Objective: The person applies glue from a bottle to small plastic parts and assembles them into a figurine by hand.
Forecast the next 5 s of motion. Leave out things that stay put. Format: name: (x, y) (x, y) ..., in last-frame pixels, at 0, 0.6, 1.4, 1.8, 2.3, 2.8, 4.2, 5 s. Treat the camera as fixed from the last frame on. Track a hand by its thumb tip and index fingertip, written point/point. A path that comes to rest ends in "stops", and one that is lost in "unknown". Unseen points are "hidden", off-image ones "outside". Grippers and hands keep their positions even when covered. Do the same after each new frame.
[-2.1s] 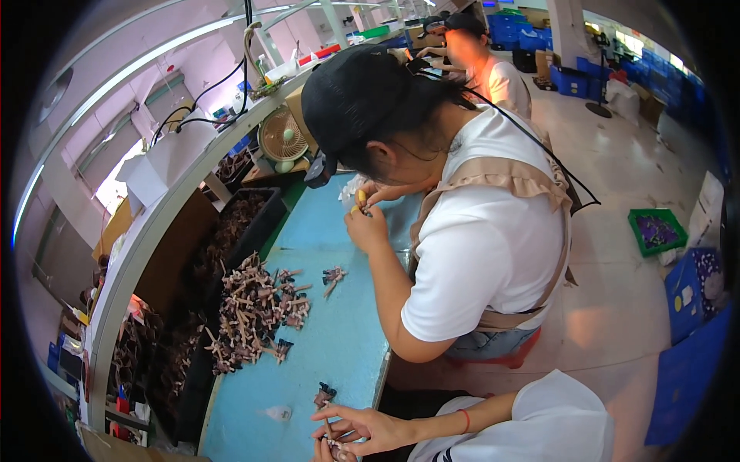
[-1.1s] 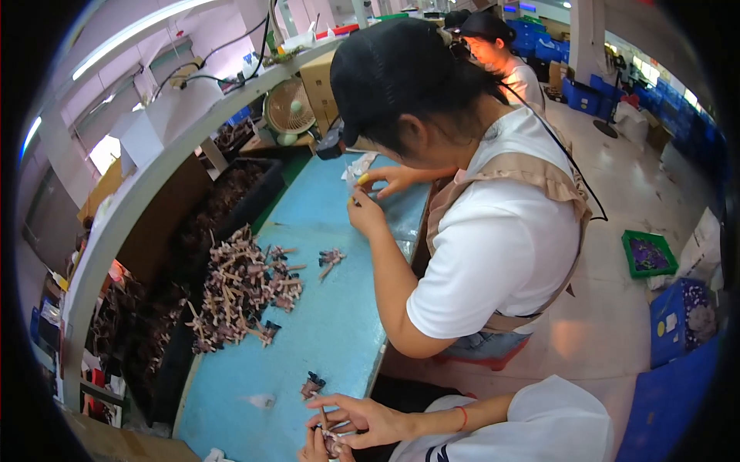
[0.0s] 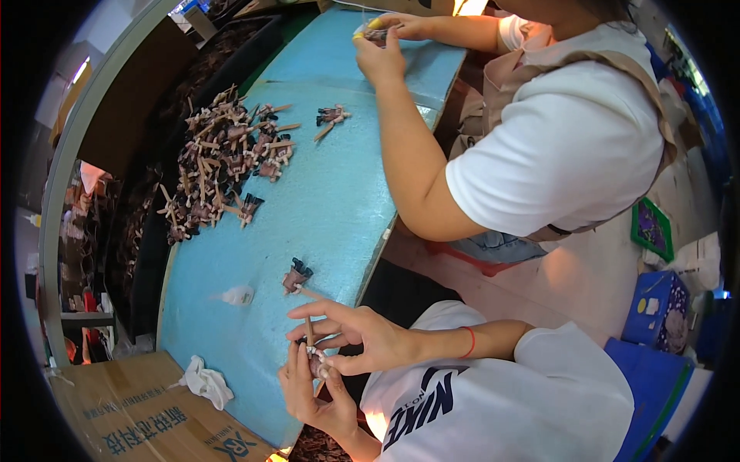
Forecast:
brown plastic figurine with sword: (316, 360) (318, 353) (323, 355) (305, 358) (315, 369) (308, 376) (270, 354) (167, 334)
left hand: (331, 365)/(299, 346) (332, 356)/(299, 339) (343, 358)/(308, 335) (286, 381)/(301, 340) (277, 391)/(321, 346) (284, 408)/(306, 357) (249, 366)/(266, 340) (157, 354)/(162, 323)
right hand: (331, 366)/(292, 312) (334, 359)/(296, 307) (337, 356)/(297, 304) (347, 332)/(321, 266) (345, 337)/(318, 288) (339, 333)/(309, 303) (307, 337)/(285, 317) (313, 318)/(291, 302)

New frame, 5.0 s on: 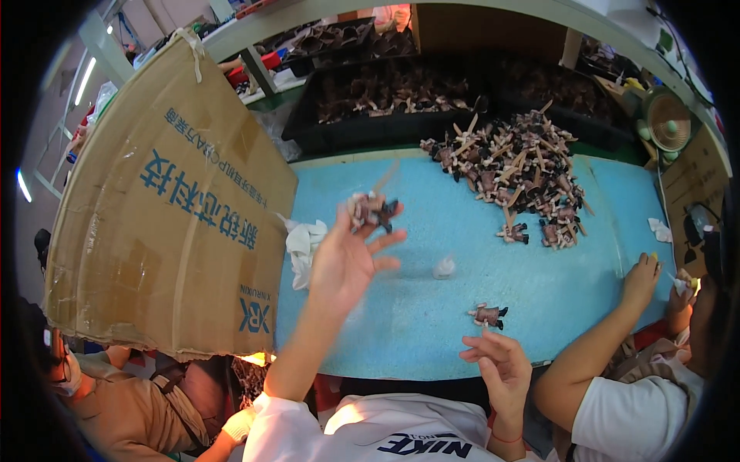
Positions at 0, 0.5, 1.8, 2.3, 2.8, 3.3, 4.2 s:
white glue bottle with thin nozzle: (444, 268) (444, 268) (444, 268) (444, 270) (468, 294) (499, 238) (441, 291)
left hand: (334, 205)/(378, 200) (344, 120)/(340, 117) (349, 374)/(349, 366) (364, 379)/(364, 371) (388, 373)/(393, 367) (398, 377)/(404, 370) (323, 396)/(323, 389)
right hand: (479, 360)/(484, 336) (484, 370)/(489, 345) (469, 336)/(466, 328) (444, 278)/(451, 257) (477, 284)/(479, 267) (541, 257)/(552, 204) (443, 294)/(446, 280)

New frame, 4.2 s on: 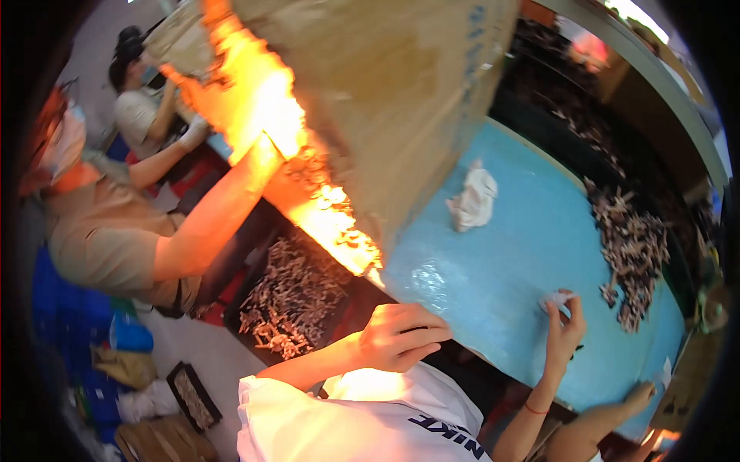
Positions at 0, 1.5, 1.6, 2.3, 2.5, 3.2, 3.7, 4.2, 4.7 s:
white glue bottle with thin nozzle: (557, 301) (553, 302) (553, 302) (553, 302) (553, 302) (550, 301) (558, 319) (567, 336) (567, 344)
crumpled white tissue: (473, 199) (473, 199) (473, 199) (473, 199) (473, 199) (479, 197) (492, 226) (549, 284) (558, 301)
left hand: (434, 342)/(446, 336) (391, 131)/(393, 129) (392, 132)/(394, 126) (363, 153)/(355, 151) (308, 231)/(309, 234) (490, 253)/(492, 247) (494, 213)/(494, 205) (552, 261)/(558, 252) (561, 287)/(561, 284)
right hand: (551, 305)/(559, 296) (594, 344)/(613, 324) (592, 343)/(608, 324) (582, 348)/(593, 331) (573, 347)/(583, 332) (537, 311)/(560, 290) (537, 319)/(547, 316) (546, 336)/(560, 320) (545, 344)/(557, 330)

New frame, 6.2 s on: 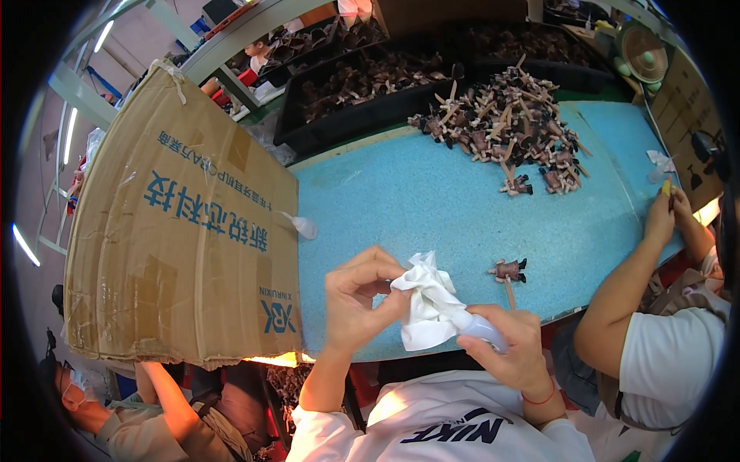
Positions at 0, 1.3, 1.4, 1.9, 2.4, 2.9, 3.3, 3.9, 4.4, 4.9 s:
white glue bottle with thin nozzle: (481, 329) (497, 323) (496, 325) (502, 325) (502, 324) (496, 330) (508, 322) (532, 300) (572, 311) (579, 312)
crumpled white tissue: (428, 304) (429, 312) (426, 311) (396, 283) (423, 300) (427, 319) (395, 289) (338, 232) stops
left hand: (403, 292)/(409, 278) (412, 298)/(411, 291) (411, 296)/(408, 290) (373, 270)/(371, 261) (400, 295)/(402, 279) (409, 308)/(408, 297) (375, 280)/(373, 270) (304, 250)/(297, 227) (439, 269)/(446, 260) (514, 281)/(519, 258)
right hand: (458, 344)/(467, 316) (481, 330)/(471, 310) (478, 331)/(469, 313) (487, 330)/(484, 315) (490, 333)/(486, 312) (471, 339)/(483, 305) (483, 339)/(487, 304) (529, 307)/(522, 283) (578, 321)/(569, 301) (589, 322)/(574, 304)

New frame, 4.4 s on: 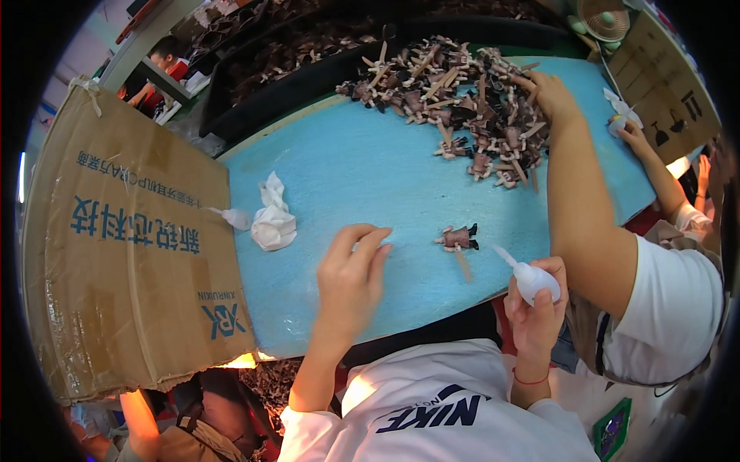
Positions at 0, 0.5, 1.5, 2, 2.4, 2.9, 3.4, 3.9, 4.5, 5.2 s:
brown plastic figurine with sword: (457, 239) (463, 238) (430, 241) (399, 242) (405, 276) (411, 283) (403, 298) stops
white glue bottle with thin nozzle: (535, 283) (543, 283) (537, 287) (537, 289) (533, 286) (510, 280) (504, 304) (495, 338) (485, 339) (516, 297)
left hand: (378, 246)/(384, 236) (466, 250)/(469, 225) (427, 269)/(433, 244) (395, 251)/(397, 230) (397, 289)/(411, 267) (403, 299)/(409, 281) (406, 311)/(390, 297) (401, 314)/(384, 302) stops
right hand: (543, 293)/(531, 269) (556, 293)/(538, 272) (544, 292)/(529, 276) (541, 293)/(533, 276) (544, 297)/(529, 274) (524, 293)/(505, 267) (510, 321)/(505, 288) (484, 359)/(503, 313) (473, 362)/(498, 316) (525, 305)/(517, 279)

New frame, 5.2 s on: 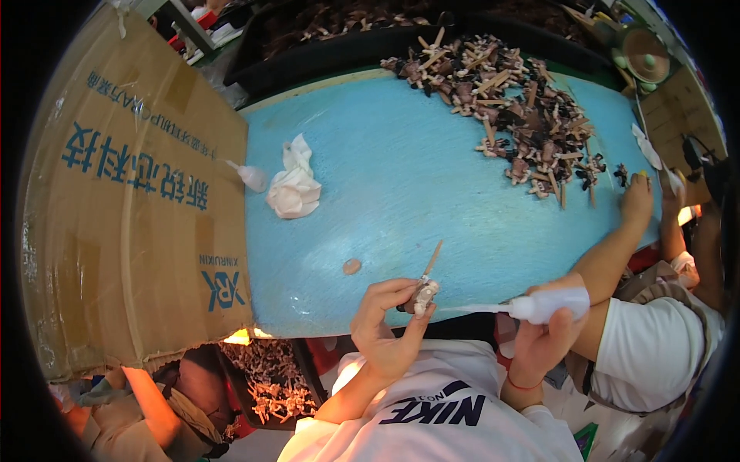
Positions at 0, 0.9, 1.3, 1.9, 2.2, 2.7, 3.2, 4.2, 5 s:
white glue bottle with thin nozzle: (549, 305) (564, 272) (566, 312) (536, 342) (536, 344) (533, 342) (529, 343) (535, 334) (531, 343)
right hand: (561, 314)/(548, 288) (577, 272)/(552, 271) (575, 326)/(564, 297) (519, 360)/(541, 319) (512, 365)/(538, 320) (509, 364)/(536, 320) (504, 366)/(531, 320) (520, 350)/(537, 311) (499, 362)/(531, 320)

